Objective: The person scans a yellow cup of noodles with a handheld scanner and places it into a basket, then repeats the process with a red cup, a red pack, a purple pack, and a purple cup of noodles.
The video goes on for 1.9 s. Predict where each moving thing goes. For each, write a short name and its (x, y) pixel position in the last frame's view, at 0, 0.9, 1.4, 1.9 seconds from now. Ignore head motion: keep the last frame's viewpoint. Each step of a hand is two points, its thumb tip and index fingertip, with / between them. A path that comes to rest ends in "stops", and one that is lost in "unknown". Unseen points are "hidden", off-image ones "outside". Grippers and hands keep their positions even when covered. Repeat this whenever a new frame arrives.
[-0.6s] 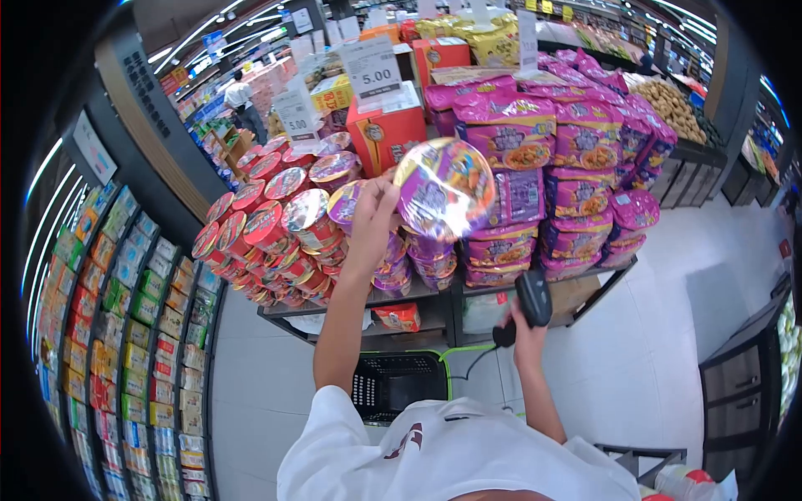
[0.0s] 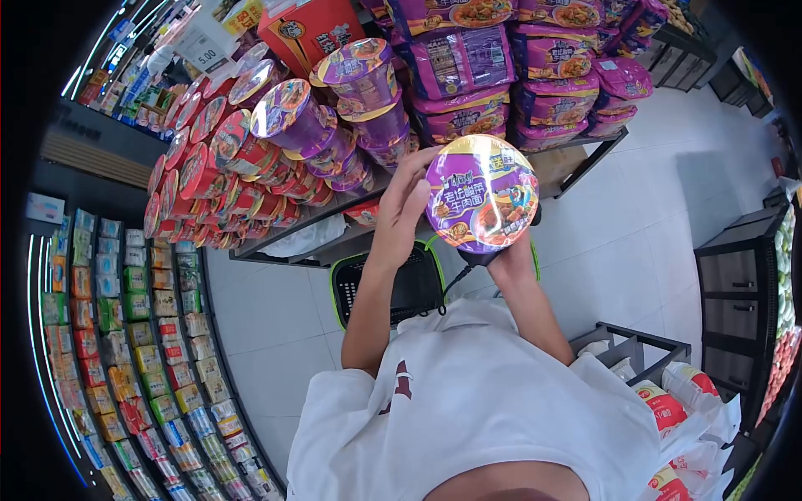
purple noodle cup: (481, 194) (469, 213) (453, 194) (456, 209)
left hand: (429, 181)/(436, 154) (466, 264)/(426, 186) (459, 249)/(404, 180) (408, 210)/(412, 185)
right hand: (512, 206)/(489, 194) (506, 223)/(485, 212) (497, 219)/(494, 204) (503, 214)/(496, 198)

